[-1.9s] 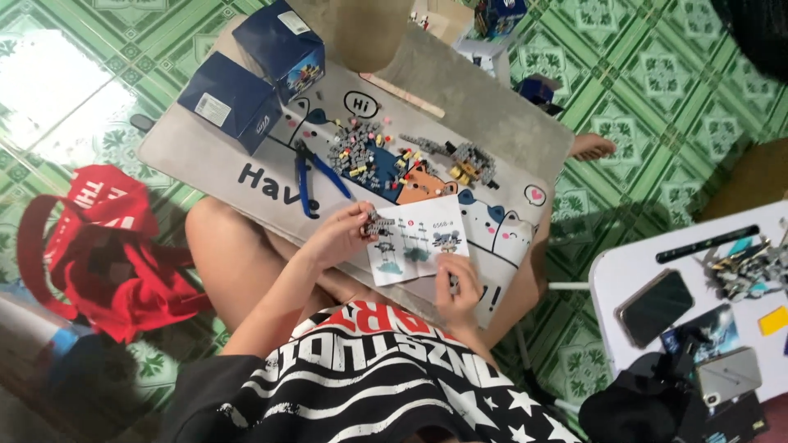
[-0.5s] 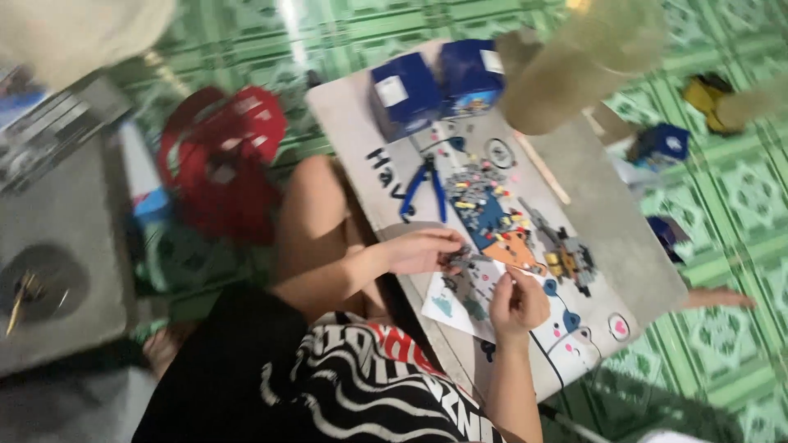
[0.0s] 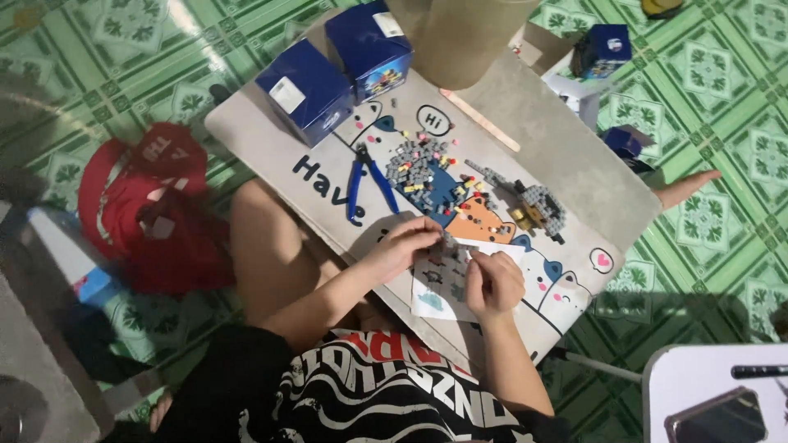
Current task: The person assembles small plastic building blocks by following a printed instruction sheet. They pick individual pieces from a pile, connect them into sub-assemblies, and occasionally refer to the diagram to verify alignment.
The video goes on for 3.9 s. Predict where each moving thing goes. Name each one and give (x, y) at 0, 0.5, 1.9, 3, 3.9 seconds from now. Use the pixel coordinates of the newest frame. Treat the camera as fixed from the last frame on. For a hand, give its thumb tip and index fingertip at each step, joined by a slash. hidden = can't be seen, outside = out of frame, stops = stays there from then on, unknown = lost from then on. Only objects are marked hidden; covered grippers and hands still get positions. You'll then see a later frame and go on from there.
grey building-block sub-assembly: (453, 245) (463, 248) (480, 277) (484, 266) (480, 262)
printed instruction sheet: (462, 281) (475, 268) (492, 273) stops
left hand: (438, 232)/(443, 233) (452, 234)/(455, 231) (464, 261)/(473, 255) (464, 258)/(471, 251) (466, 255)/(470, 253)
right hand: (473, 256)/(469, 249) (470, 263)/(469, 257) (594, 243)/(591, 235) outside (431, 371)/(411, 346)

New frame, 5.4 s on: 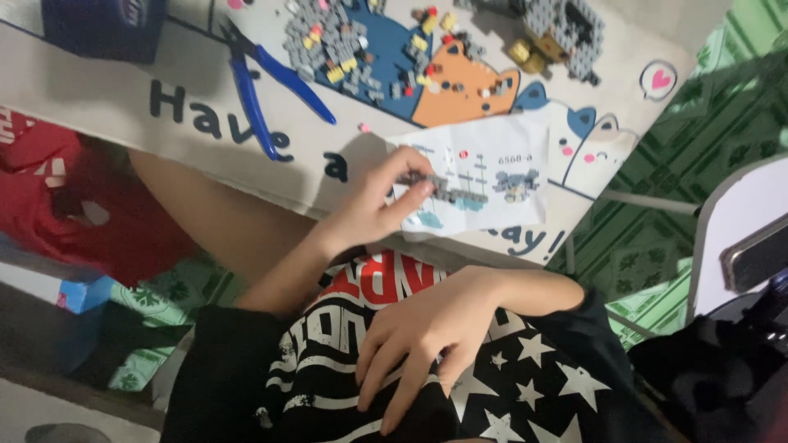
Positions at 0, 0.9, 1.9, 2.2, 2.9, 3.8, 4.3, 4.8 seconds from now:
grey building-block sub-assembly: (446, 190) (441, 168) (453, 178) (440, 175) (442, 185) (461, 188) (426, 172) (418, 168)
left hand: (427, 190)/(429, 180) (412, 175)/(416, 167) (428, 174)/(428, 161) (411, 174)/(420, 162) (414, 182)/(426, 170) (438, 189)/(438, 181) (405, 170)/(412, 161) (396, 161)/(408, 148)
right hand: (441, 398)/(388, 423) (421, 368)/(373, 362) (472, 241)/(461, 219) (449, 242)/(440, 218) (476, 208)/(467, 191) (477, 174)/(472, 167) (525, 159)/(519, 153) (521, 152)/(513, 143)

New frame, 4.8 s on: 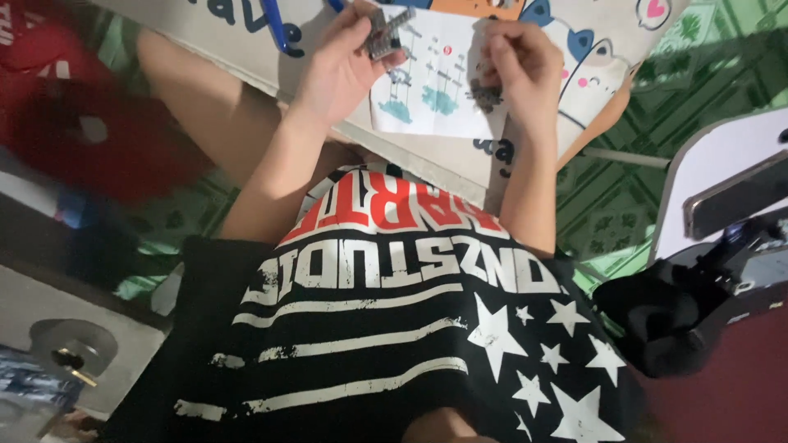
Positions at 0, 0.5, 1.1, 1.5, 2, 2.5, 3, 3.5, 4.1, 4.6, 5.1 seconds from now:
grey building-block sub-assembly: (387, 34) (371, 18) (372, 25) (371, 3) (373, 9) (373, 6) (369, 18) (370, 22) (364, 21) (361, 15) (358, 19)
left hand: (364, 25)/(376, 6) (350, 16)/outside (348, 13)/outside (349, 14)/outside (352, 3)/outside (352, 8)/outside (345, 7)/outside (345, 10)/(372, 3) (341, 6)/outside (338, 7)/(365, 0) unknown
right hand: (497, 35)/(490, 24) (498, 23)/(491, 19) (498, 18)/(490, 11) (496, 16)/(490, 5) (500, 10)/(494, 1) (502, 14)/(494, 5) (503, 9)/(495, 6) (503, 4)/(493, 8) (499, 10)/(491, 7) (499, 8)/(490, 5) (498, 10)/(490, 13)

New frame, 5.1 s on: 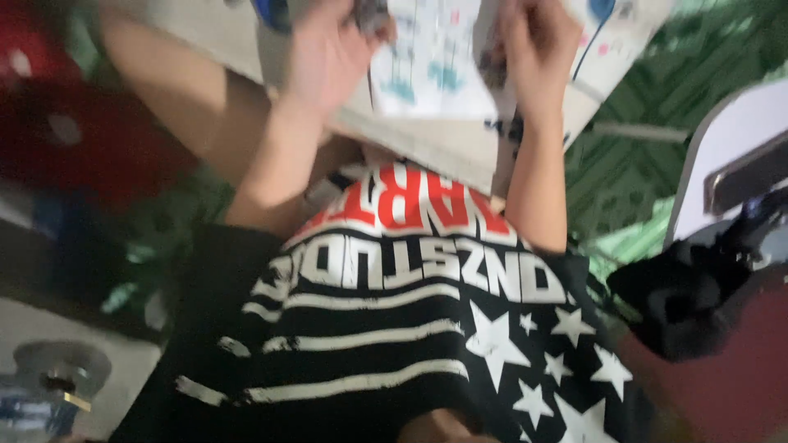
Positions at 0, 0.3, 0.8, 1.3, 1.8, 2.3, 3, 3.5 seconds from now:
grey building-block sub-assembly: (371, 10) (369, 13) outside outside outside outside outside outside
printed instruction sheet: (443, 52) (443, 52) (443, 52) (443, 52) (443, 52) (457, 27) (467, 3) outside
right hand: (517, 0)/(508, 3) outside (509, 2)/outside (503, 7)/outside (498, 15)/outside (497, 13)/outside (494, 18)/outside (484, 18)/outside

